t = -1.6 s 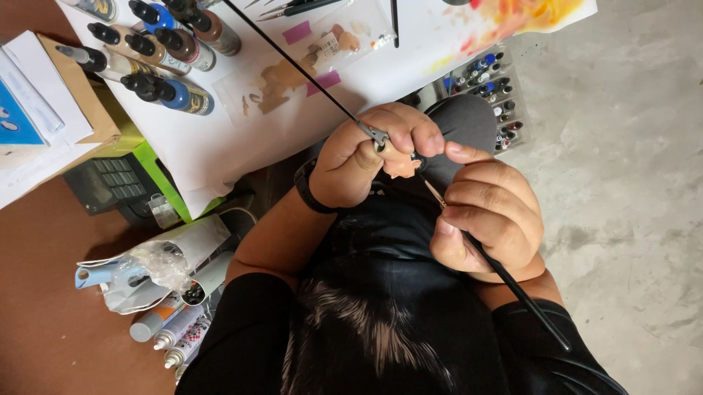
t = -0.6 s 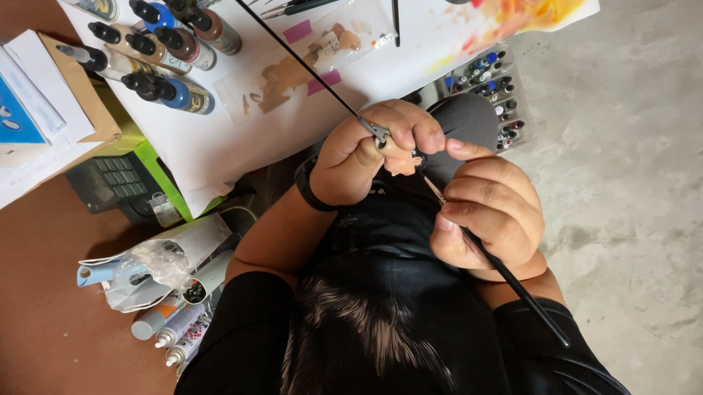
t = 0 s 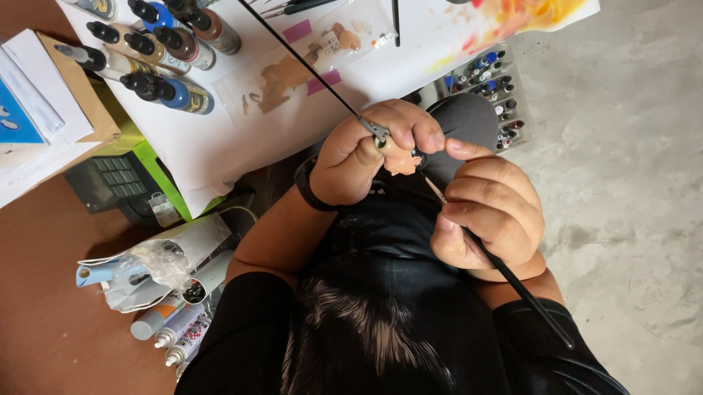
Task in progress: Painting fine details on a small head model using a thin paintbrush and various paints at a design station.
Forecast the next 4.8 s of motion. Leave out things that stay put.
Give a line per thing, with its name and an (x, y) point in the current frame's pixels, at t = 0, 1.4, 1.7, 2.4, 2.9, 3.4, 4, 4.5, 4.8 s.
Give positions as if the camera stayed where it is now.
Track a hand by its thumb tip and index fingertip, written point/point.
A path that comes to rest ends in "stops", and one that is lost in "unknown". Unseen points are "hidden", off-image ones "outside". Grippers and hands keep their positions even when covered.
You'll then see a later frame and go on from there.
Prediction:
thin black paintbrush: (495, 260) (501, 260) (501, 259) (501, 257) (534, 247) (550, 184) (537, 201) (536, 194) (535, 194)
left hand: (371, 143)/(411, 144) (372, 144)/(414, 144) (374, 143)/(414, 144) (374, 141)/(415, 144) (374, 132)/(417, 132) (403, 114)/(400, 158) stops
right hand: (446, 216)/(450, 208) (450, 215)/(454, 209) (450, 216)/(453, 209) (451, 214)/(456, 207) (468, 207)/(469, 205) (485, 177)/(487, 173) (465, 187)/(469, 190) (462, 179)/(465, 183) (460, 178)/(464, 182)

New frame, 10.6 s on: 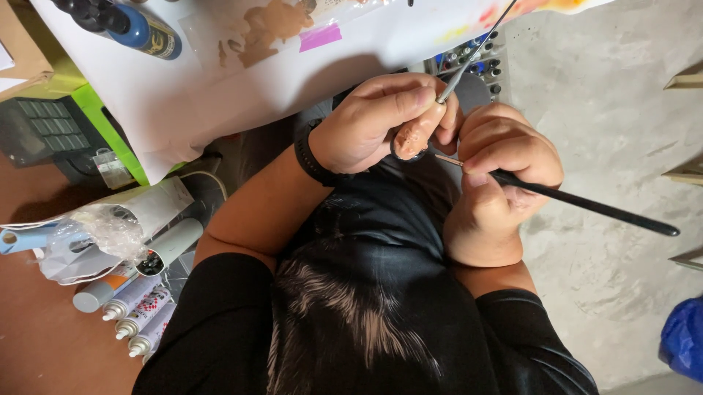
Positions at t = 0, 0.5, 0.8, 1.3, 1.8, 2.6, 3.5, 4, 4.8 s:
thin black paintbrush: (551, 193) (557, 188) (553, 192) (548, 194) (554, 198) (545, 233) (504, 249) (505, 245) (502, 242)
left hand: (428, 91)/(406, 135) (428, 91)/(405, 135) (427, 87)/(403, 140) (426, 90)/(400, 140) (427, 95)/(403, 144) (422, 108)/(402, 151) (418, 106)/(395, 149) stops
right hand: (469, 162)/(474, 172) (482, 154)/(477, 168) (476, 159)/(474, 169) (465, 165)/(467, 174) (469, 168)/(471, 175) (464, 195)/(461, 196) (439, 202)/(439, 195) (439, 196)/(440, 192) (437, 191)/(439, 188)

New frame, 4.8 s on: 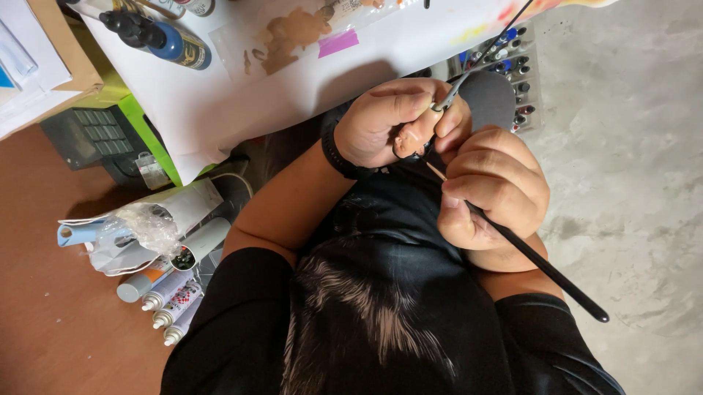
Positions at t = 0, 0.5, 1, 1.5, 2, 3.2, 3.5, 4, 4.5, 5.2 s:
small head model on a clip stick: (413, 135) (414, 134) (415, 133) (415, 129) (416, 128) (419, 124) (419, 129) (407, 141) (401, 139) outside
thin black paintbrush: (513, 238) (510, 235) (512, 232) (531, 222) (521, 220) (555, 194) (560, 146) (481, 134) (474, 136) (490, 58)
left hand: (428, 100)/(406, 146) (428, 100)/(406, 145) (429, 98)/(405, 144) (428, 99)/(404, 140) (431, 92)/(416, 135) (437, 82)/(443, 122) (437, 98)/(409, 137) (435, 117)/(416, 144) (432, 123)/(423, 146) outside
right hand: (447, 188)/(450, 184) (449, 183)/(453, 184) (450, 182)/(453, 184) (458, 176)/(457, 178) (455, 170)/(450, 175) (491, 170)/(490, 163) (531, 133)/(526, 117) (464, 100)/(449, 103) (453, 124)/(443, 108) outside

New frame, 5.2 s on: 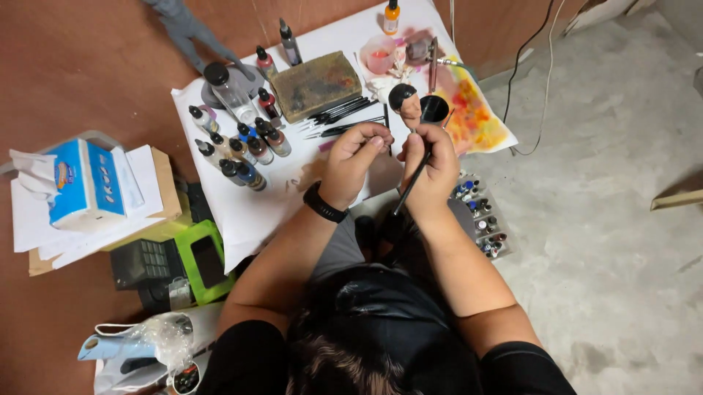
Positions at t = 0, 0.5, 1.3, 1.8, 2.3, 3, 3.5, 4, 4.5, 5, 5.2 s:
small head model on a clip stick: (406, 105) (394, 90) (384, 101) (383, 103) (368, 115) (389, 133) (387, 128) (389, 121) (387, 124) stops
thin black paintbrush: (421, 167) (402, 156) (399, 175) (399, 196) (475, 187) (497, 127) (460, 98) (457, 134) (453, 108) (445, 102) (449, 106)
small black cup: (433, 111) (433, 111) (433, 111) (433, 111) (433, 111) (433, 111) (432, 112) (424, 134) (419, 120) (417, 115) (418, 121)
left hand: (381, 138)/(388, 131) (385, 126)/(387, 114) (382, 132)/(378, 131) (382, 134)/(383, 139) (369, 140)/(368, 146) (395, 151)/(384, 149) (395, 145)/(389, 146) stops
right hand: (417, 136)/(414, 132) (399, 125)/(395, 120) (383, 148)/(386, 139) (384, 161)/(389, 151) (468, 163)/(459, 155) (482, 120)/(488, 118) (420, 122)/(447, 100) (404, 139)/(441, 129) (402, 131)/(436, 107) (399, 124)/(428, 100) (397, 135)/(432, 106)

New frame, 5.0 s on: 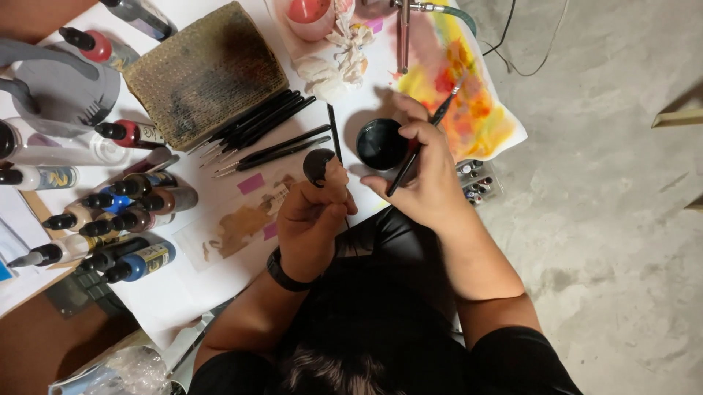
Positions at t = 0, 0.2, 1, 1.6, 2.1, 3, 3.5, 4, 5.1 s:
small head model on a clip stick: (326, 172) (326, 173) (347, 151) (353, 146) (352, 145) (385, 199) (380, 211) (381, 207) (381, 205)
thin black paintbrush: (425, 134) (432, 125) (445, 140) (427, 142) (446, 155) (458, 343) (450, 349) (436, 335) (435, 333)
left hand: (344, 204)/(338, 200) (344, 203)/(339, 201) (359, 185)/(350, 189) (359, 184)/(352, 190) (357, 181)/(350, 188) (390, 246)/(389, 254) (391, 251)/(387, 265) (387, 247)/(386, 259) (386, 247)/(386, 257)
right hand: (353, 174)/(397, 128) (353, 172)/(404, 127) (418, 138)/(421, 129) (401, 140)/(403, 132) (424, 153)/(424, 139) (433, 337)/(450, 312) (411, 310)/(424, 296) (394, 294)/(407, 280) (396, 296)/(407, 282)

